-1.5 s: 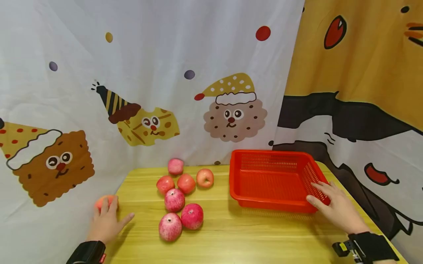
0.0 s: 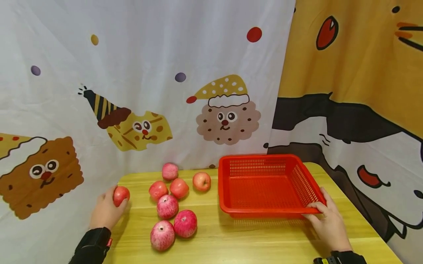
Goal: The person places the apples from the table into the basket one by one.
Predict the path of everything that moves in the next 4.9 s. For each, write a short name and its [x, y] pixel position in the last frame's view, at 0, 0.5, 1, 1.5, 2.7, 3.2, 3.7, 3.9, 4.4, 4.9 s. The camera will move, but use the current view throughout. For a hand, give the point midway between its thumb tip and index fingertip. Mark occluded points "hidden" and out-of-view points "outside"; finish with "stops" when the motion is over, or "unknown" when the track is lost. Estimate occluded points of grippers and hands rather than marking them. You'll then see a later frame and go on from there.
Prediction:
small red apple: [121, 197] [187, 182] [225, 185] [235, 194] [238, 199] stops
deep magenta apple: [185, 224] [185, 224] [185, 224] [185, 224] [185, 224] [185, 224] [185, 224] [188, 226] [187, 225] [212, 202]
left hand: [121, 195] [189, 180] [230, 184] [241, 192] [238, 195] [215, 204] [198, 223] [197, 225] [196, 224] [222, 198]
right hand: [308, 212] [307, 213] [306, 213] [307, 214] [299, 216] stops

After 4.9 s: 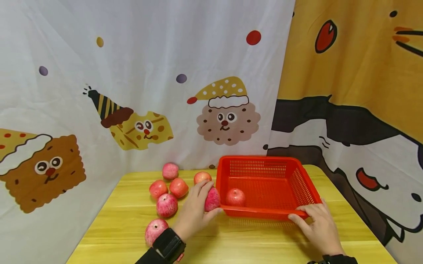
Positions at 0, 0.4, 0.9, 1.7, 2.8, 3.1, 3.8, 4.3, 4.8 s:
deep magenta apple: [210, 199] [237, 193] [250, 193] [257, 201] stops
large streaked pink apple: [157, 232] [157, 232] [157, 232] [157, 232] [157, 232] [157, 232] [155, 234] [158, 223] [217, 196]
left hand: [220, 197] [249, 191] [263, 197] [269, 208] [188, 215] [171, 223] [164, 231] [167, 218] [226, 194]

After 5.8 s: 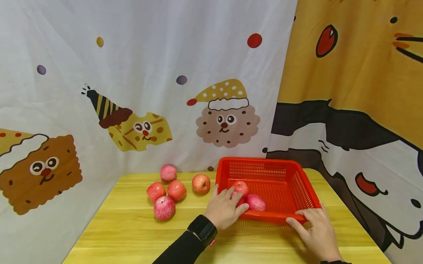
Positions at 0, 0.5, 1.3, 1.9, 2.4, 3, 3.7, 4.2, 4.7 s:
streaked crimson apple: [165, 208] [165, 208] [165, 208] [165, 210] [164, 212] [165, 212] [227, 182] [232, 180] [234, 186]
left hand: [246, 200] [247, 201] [208, 198] [174, 212] [173, 212] [174, 208] [236, 183] [236, 178] [237, 184]

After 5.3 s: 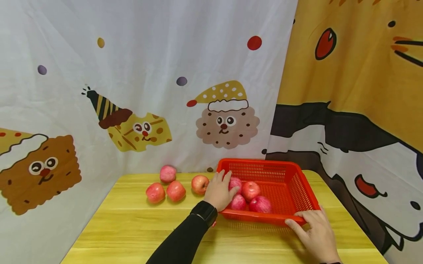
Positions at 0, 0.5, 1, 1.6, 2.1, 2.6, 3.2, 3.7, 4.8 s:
orange-red apple: [200, 185] [200, 185] [205, 192] [202, 216] [250, 197] [267, 198] [268, 201] [268, 202] [264, 206]
left hand: [235, 180] [215, 176] [212, 191] [209, 212] [258, 197] [275, 197] [264, 202] [267, 205] [192, 193]

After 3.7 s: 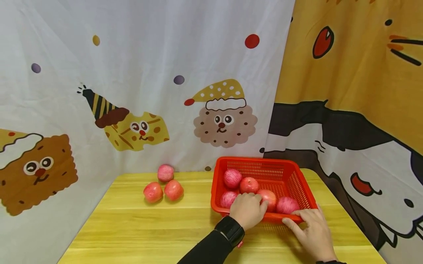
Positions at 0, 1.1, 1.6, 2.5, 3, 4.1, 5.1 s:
red apple with yellow patch: [174, 190] [174, 190] [169, 188] [221, 187] [248, 199] stops
left hand: [265, 204] [190, 193] [182, 193] [227, 187] [253, 200] [224, 200] [160, 194]

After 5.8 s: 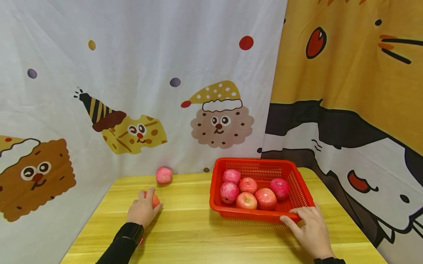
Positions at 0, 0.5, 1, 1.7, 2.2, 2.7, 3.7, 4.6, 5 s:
coral red apple: [151, 199] [153, 201] [161, 205] [238, 192] [265, 197] [271, 203] stops
left hand: [158, 197] [160, 199] [169, 203] [246, 193] [271, 199] [274, 209] [274, 209] [217, 185] [172, 174]

